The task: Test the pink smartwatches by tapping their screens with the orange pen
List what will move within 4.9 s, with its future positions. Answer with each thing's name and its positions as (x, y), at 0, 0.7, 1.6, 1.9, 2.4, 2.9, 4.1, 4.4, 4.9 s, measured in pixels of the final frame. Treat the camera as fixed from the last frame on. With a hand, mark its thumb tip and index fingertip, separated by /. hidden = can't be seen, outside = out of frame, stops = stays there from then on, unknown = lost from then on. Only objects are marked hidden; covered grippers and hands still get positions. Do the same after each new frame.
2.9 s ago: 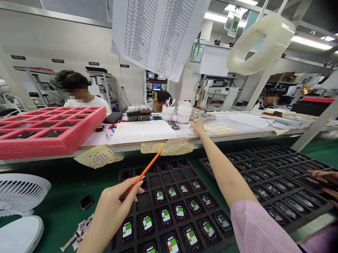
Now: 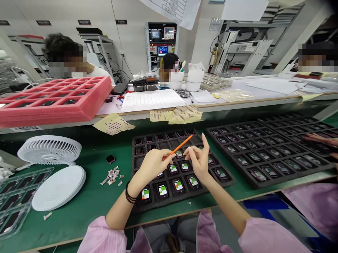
orange pen: (178, 147) (182, 147) (181, 146) (177, 132) stops
pink smartwatch: hidden (168, 156) (163, 143) (155, 133) (153, 135) (155, 137) (153, 135) stops
pink smartwatch: (179, 153) (178, 153) (177, 150) (169, 135) (165, 135) (166, 136) (169, 135) (168, 134) (165, 135)
left hand: (175, 155)/(174, 163) (167, 160)/(169, 153) (165, 150)/(162, 141) (159, 136)/(154, 128) (154, 131)/(155, 131) (158, 135)/(158, 131) (154, 144)/(158, 127) (160, 142)/(157, 125) (157, 135)/(155, 127)
right hand: (189, 149)/(194, 134) (179, 151)/(179, 151) (178, 146)/(174, 148) (170, 136)/(167, 131) (167, 132)/(162, 132) (168, 131)/(163, 132) (170, 130)/(165, 130) (170, 130)/(165, 129) (167, 139)/(163, 130)

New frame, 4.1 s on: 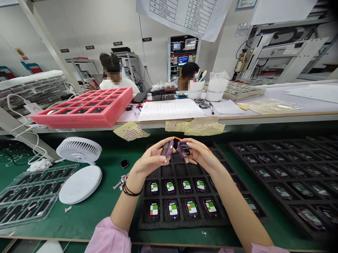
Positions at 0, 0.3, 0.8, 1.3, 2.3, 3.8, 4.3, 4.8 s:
left hand: (167, 158)/(173, 139) (174, 156)/(172, 137) (171, 148)/(170, 138) (168, 144)/(171, 139) (170, 144)/(173, 146) (168, 144)/(171, 140) stops
right hand: (186, 143)/(180, 143) (186, 144)/(180, 142) (181, 153)/(178, 142) (182, 149)/(179, 143) stops

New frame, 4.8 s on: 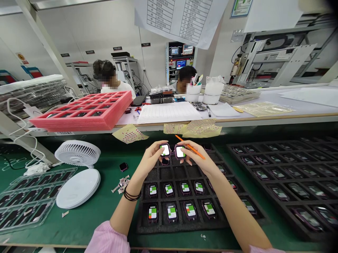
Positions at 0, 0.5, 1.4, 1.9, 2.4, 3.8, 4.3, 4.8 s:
orange pen: (191, 148) (191, 148) (191, 146) (190, 147) (191, 146) (184, 151) (189, 155) (183, 154)
pink smartwatch: (165, 150) (164, 150) (163, 153) (164, 147) (165, 148) (170, 157) (173, 162) (173, 163)
pink smartwatch: (180, 151) (181, 152) (185, 153) (179, 147) (182, 150) (177, 158) (179, 161) (180, 162)
left hand: (166, 147)/(168, 142) (169, 149)/(169, 143) (167, 146)/(167, 147) (166, 151)/(164, 136) (167, 150)/(165, 137) (173, 161)/(176, 149) (181, 168)/(182, 153) (181, 168)/(182, 154)
right hand: (180, 148)/(177, 146) (179, 150)/(178, 147) (180, 147)/(181, 149) (179, 152)/(178, 143) (180, 148)/(180, 144) (175, 152)/(171, 147) (179, 163)/(174, 154) (177, 166)/(173, 154)

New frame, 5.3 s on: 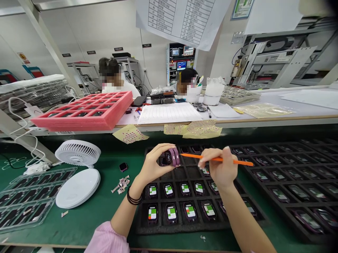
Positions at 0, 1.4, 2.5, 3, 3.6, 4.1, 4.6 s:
orange pen: (217, 160) (216, 167) (189, 155) (190, 152) (196, 150) (190, 153) (221, 155)
pink smartwatch: (172, 157) (174, 162) (170, 160) (172, 158) (163, 147) (177, 159) (177, 160)
pink smartwatch: (177, 157) (179, 160) (178, 156) (177, 156) (183, 151) (188, 158) hidden
left hand: (177, 165)/(176, 149) (181, 168)/(179, 153) (178, 163)/(178, 151) (180, 164)/(177, 149) (168, 152)/(162, 137) (179, 165)/(179, 155) (202, 173)/(199, 166)
right hand: (224, 147)/(202, 162) (216, 154)/(197, 171) (175, 160)/(187, 157) (179, 154)/(190, 155) (184, 149)/(194, 152) (185, 156)/(191, 157) (217, 157)/(216, 160)

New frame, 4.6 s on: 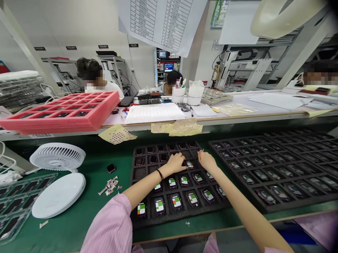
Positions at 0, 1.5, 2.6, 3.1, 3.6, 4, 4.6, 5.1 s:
orange pen: (203, 150) (177, 142) (178, 143) (179, 142) (179, 143) stops
pink smartwatch: (189, 164) (157, 146) (157, 147) (157, 147) (155, 144) stops
left hand: (187, 167)/(184, 161) (158, 144)/(161, 143) (158, 145)/(160, 142) (159, 154)/(163, 140) (159, 148)/(157, 137) (155, 144)/(156, 137) (155, 143)/(157, 138) (158, 148)/(158, 139)
right hand: (199, 152)/(199, 155) (169, 145)/(165, 141) (170, 143)/(166, 139) (171, 141)/(166, 139) (170, 145)/(166, 138) (168, 149)/(165, 139) (167, 146)/(164, 142) (167, 149)/(164, 141)

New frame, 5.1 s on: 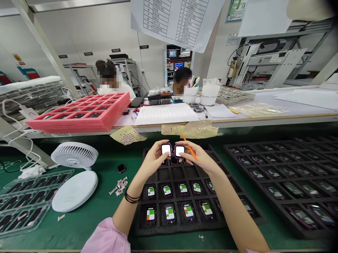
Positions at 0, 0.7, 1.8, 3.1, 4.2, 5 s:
left hand: (170, 151)/(169, 142) (168, 147)/(171, 148) (168, 148)/(170, 147) (166, 145)/(167, 146) (167, 148)/(166, 140) (167, 147)/(166, 140)
right hand: (179, 153)/(176, 144) (180, 148)/(177, 147) (181, 147)/(177, 144) (182, 145)/(177, 144) (181, 147)/(176, 144) (180, 150)/(176, 143)

